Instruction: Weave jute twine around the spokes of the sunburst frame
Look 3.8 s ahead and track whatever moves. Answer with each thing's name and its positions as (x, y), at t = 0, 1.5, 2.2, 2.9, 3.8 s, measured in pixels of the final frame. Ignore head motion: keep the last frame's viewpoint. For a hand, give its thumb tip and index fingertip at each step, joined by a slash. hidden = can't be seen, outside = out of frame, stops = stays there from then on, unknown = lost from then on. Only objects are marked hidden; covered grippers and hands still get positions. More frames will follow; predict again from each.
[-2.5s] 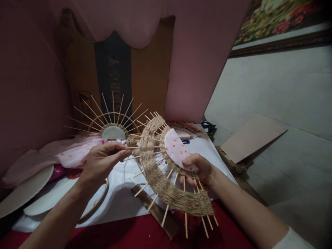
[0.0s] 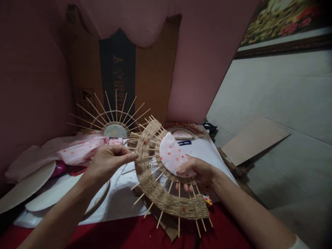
woven jute sunburst frame with pink dotted center: (163, 176) (166, 180) (168, 181) (168, 181) (166, 185)
left hand: (137, 155)/(132, 160) (133, 150)/(128, 156) (136, 150)/(137, 155) (135, 153)/(126, 160) (130, 150)/(125, 157)
right hand: (179, 172)/(170, 174) (184, 175)/(175, 180) (187, 174)/(172, 175) (188, 175)/(174, 177) (185, 180)/(173, 182)

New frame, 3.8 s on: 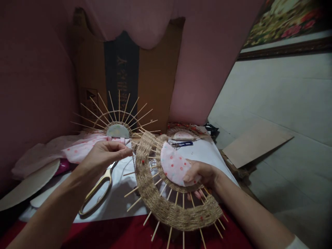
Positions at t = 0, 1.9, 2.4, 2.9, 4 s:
woven jute sunburst frame with pink dotted center: (169, 185) (168, 196) stops
jute twine strand: (133, 154) (131, 150) (127, 145) (131, 147) (131, 148)
left hand: (133, 149)/(129, 156) (136, 152)/(127, 160) (129, 144)/(130, 146) (131, 145)/(125, 153) (132, 146)/(129, 145)
right hand: (187, 181)/(176, 182) (195, 194)/(177, 193) (195, 198)/(179, 196) (192, 198)/(180, 195) (192, 196)/(180, 193)

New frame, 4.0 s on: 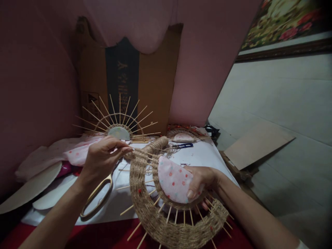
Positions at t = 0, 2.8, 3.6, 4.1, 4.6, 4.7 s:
woven jute sunburst frame with pink dotted center: (167, 201) (171, 159) (165, 164) (163, 168) (159, 173) (167, 170)
jute twine strand: (132, 150) (147, 163) hidden hidden hidden (138, 162)
left hand: (132, 149)/(130, 148) (156, 163)/(153, 168) unknown
right hand: (192, 198)/(180, 196) (183, 152)/(175, 160) (182, 157)/(174, 158) (181, 166)/(171, 172) (180, 167)/(169, 171) (186, 166)/(175, 167)

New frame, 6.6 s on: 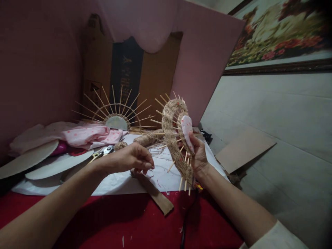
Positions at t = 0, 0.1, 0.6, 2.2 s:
woven jute sunburst frame with pink dotted center: (177, 141) (177, 141) (173, 144) (164, 142)
jute twine strand: hidden hidden (157, 148) (136, 129)
left hand: (153, 168)/(153, 169) (152, 161)/(152, 162) (158, 153)/(161, 154) (136, 128)/(139, 128)
right hand: (188, 133)/(182, 134) (188, 133)/(182, 135) (185, 135)/(178, 138) (180, 140)/(173, 143)

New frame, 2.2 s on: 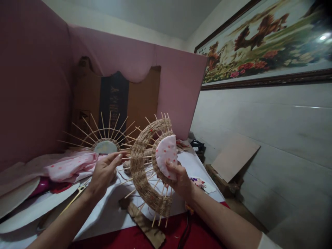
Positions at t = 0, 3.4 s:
left hand: (124, 155)/(128, 153) (113, 158)/(119, 158)
right hand: (166, 162)/(161, 166) (161, 167)/(161, 168)

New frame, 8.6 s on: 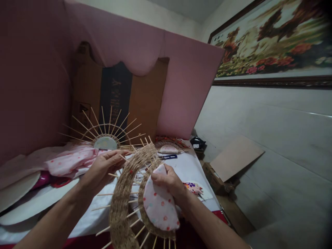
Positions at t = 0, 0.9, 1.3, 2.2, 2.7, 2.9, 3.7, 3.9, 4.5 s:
woven jute sunburst frame with pink dotted center: (139, 204) (136, 214) (137, 209) (136, 210) (134, 209) (133, 208) (139, 204) stops
jute twine strand: (126, 156) (134, 157) (135, 152) (137, 150) (145, 142) (149, 140) (141, 142) (139, 145) (138, 153)
left hand: (127, 154)/(131, 152) (133, 159)/(135, 157) (132, 155)/(135, 151) (137, 149)/(135, 153) (149, 139)/(143, 144) (153, 137)/(144, 142) (138, 140)/(137, 141) (138, 144)/(137, 146) (138, 156)/(138, 153)
right hand: (152, 174)/(157, 174) (153, 204)/(150, 190) (154, 201)/(149, 188) (153, 203)/(149, 189) (151, 205)/(149, 191) (150, 209)/(150, 195) (154, 200)/(154, 192) (155, 202)/(153, 192) (153, 200)/(150, 184)

